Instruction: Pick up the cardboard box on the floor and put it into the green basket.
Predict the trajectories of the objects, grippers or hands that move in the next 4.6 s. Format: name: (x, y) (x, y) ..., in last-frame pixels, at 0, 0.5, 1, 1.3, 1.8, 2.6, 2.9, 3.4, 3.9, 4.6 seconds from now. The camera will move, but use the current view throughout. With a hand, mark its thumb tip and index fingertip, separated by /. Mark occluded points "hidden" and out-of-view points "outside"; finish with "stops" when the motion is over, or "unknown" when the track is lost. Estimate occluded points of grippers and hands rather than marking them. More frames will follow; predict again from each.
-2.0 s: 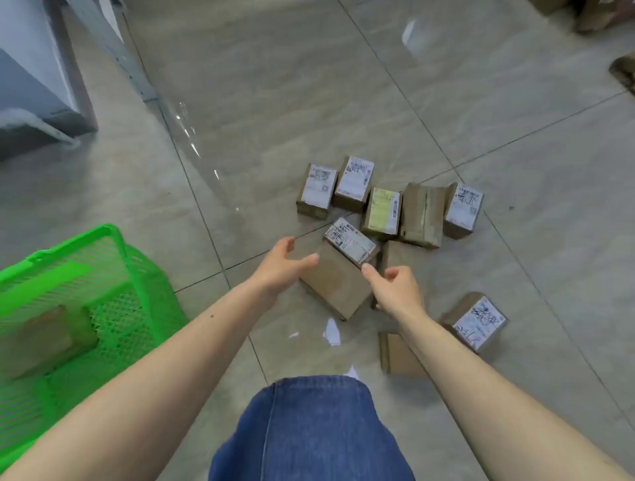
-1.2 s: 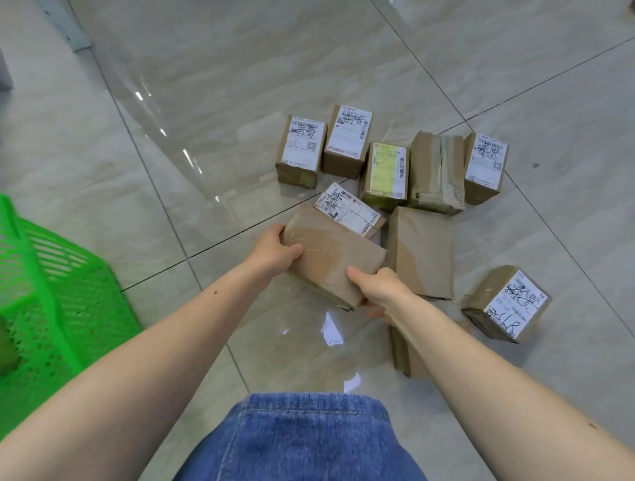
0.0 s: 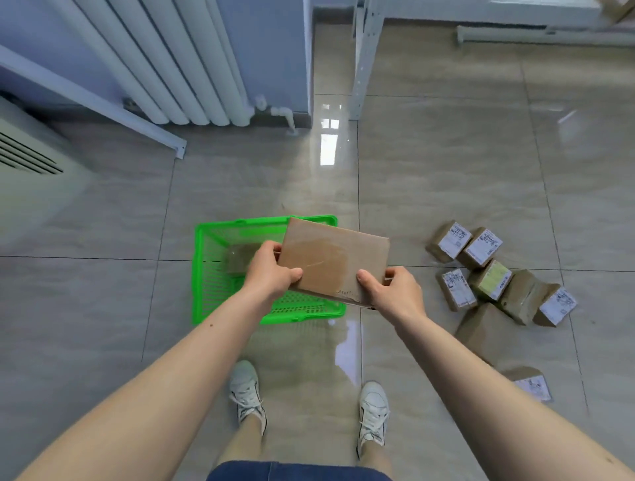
flat brown cardboard box with dark patch: (333, 262) (284, 266) (292, 259) stops
left hand: (302, 272)/(287, 252) (257, 276)/(247, 268) (274, 265)/(266, 264) (275, 261)/(266, 258) (273, 259)/(263, 254) (321, 277)/(318, 273) (396, 324)/(393, 319) (596, 405)/(571, 385) (606, 351)/(583, 337) (505, 325)/(495, 302)
right hand: (360, 269)/(376, 274) (303, 266)/(319, 267) (308, 259)/(317, 263) (304, 257)/(312, 262) (310, 259)/(322, 259) (355, 309)/(356, 306) (442, 367)/(443, 359) outside outside (503, 350)/(515, 357)

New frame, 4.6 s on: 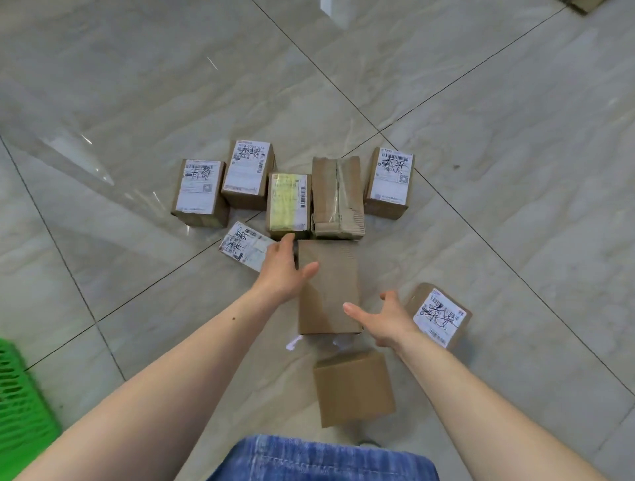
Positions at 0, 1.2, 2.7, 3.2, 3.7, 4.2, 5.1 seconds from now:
large plain brown cardboard box: (328, 286) (300, 254) hidden outside outside outside outside
left hand: (317, 261)/(291, 233) (220, 180)/(177, 174) unknown
right hand: (341, 301)/(381, 291) (343, 284)/(374, 260) unknown

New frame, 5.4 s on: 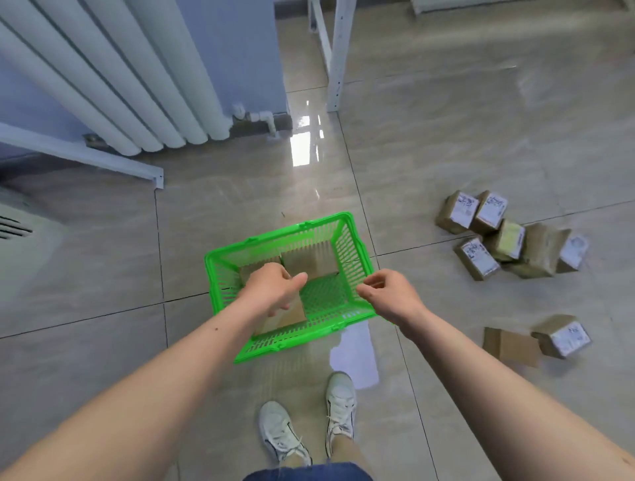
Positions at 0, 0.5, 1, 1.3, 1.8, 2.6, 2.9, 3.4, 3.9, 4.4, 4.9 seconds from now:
worn taped cardboard box: (539, 250) (539, 250) (539, 250) (539, 250) (539, 250) (542, 248) (569, 256) outside (632, 195) (416, 250) (330, 278)
left hand: (305, 272)/(295, 292) (506, 264)/(492, 276) outside outside (600, 233)/(571, 223) (551, 236)/(542, 225) (576, 235)/(567, 223) outside/(633, 193) outside/(599, 138) (386, 241)/(364, 221) (308, 289)/(286, 264)
right hand: (356, 287)/(360, 285) (548, 290)/(553, 291) outside outside (597, 262)/(612, 267) (532, 261)/(564, 262) (569, 266)/(594, 264) outside outside (472, 196)/(459, 222) (353, 252)/(353, 251)

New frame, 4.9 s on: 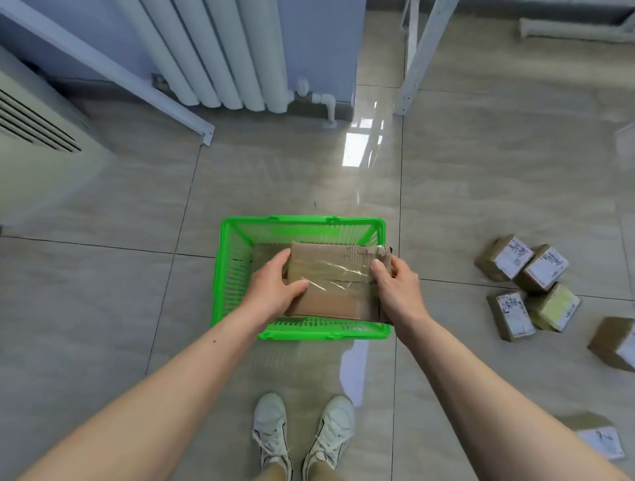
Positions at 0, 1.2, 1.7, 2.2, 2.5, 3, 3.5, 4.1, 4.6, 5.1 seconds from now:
worn taped cardboard box: (337, 282) (334, 306) (332, 302) stops
small plain brown cardboard box: (517, 426) (517, 426) (517, 426) (517, 426) (517, 426) (517, 426) (517, 426) (517, 426) (524, 426) (604, 432)
left hand: (310, 285)/(296, 251) (315, 313)/(313, 291) (317, 307)/(308, 278) (318, 297)/(308, 280) (335, 285)/(320, 283) (502, 322)/(459, 304) outside/(602, 412) (549, 432)/(520, 397) (531, 423)/(517, 408) (612, 430)/(595, 411)
right hand: (371, 260)/(373, 260) (348, 283)/(358, 285) (349, 294)/(353, 295) (351, 294)/(362, 286) (368, 302)/(384, 294) (555, 386)/(566, 382) outside (565, 456)/(585, 466) (548, 428)/(543, 430) outside

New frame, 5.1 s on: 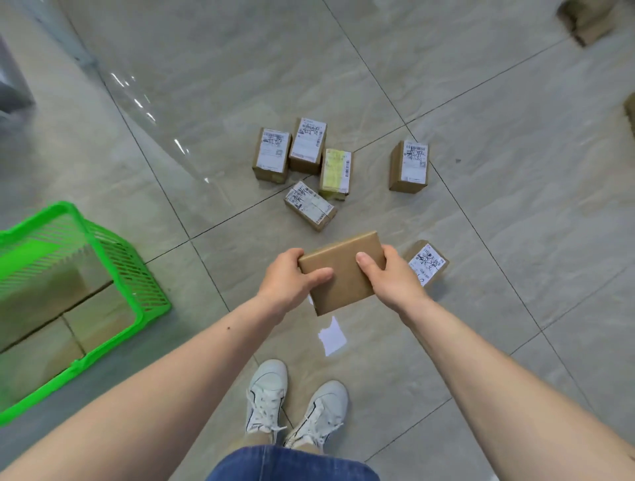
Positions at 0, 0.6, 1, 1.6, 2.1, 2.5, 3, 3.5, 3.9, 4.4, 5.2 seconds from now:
small plain brown cardboard box: (342, 273) (68, 316) outside outside outside outside stops
left hand: (333, 269)/(313, 262) outside/(29, 336) outside outside outside outside outside outside outside (274, 264)/(269, 269) (474, 238)/(472, 241)
right hand: (359, 250)/(367, 250) (64, 265)/(126, 234) outside outside outside outside outside outside outside (350, 285)/(351, 288) (536, 254)/(523, 269)

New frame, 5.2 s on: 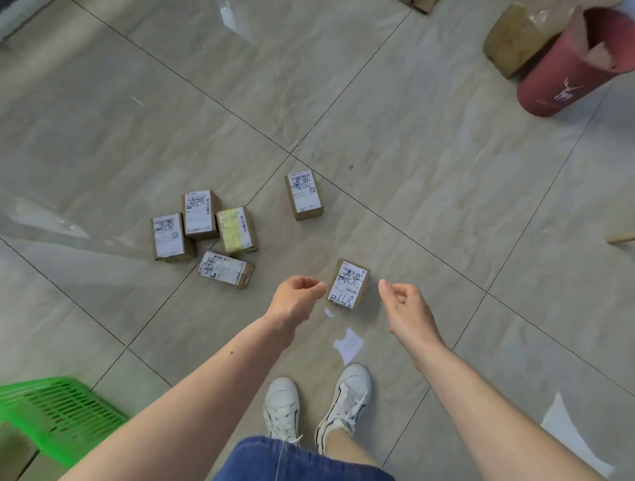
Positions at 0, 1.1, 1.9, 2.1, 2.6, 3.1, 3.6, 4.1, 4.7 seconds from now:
small cardboard box with white label marked 618: (348, 285) (349, 281) (187, 300) (58, 423) outside outside outside outside outside
left hand: (324, 284)/(324, 287) (343, 278)/(338, 260) (164, 301)/(145, 244) (22, 431)/outside outside outside outside outside outside
right hand: (381, 279)/(388, 286) (355, 278)/(359, 279) (202, 284)/(218, 273) (71, 403)/(96, 375) outside outside outside outside outside

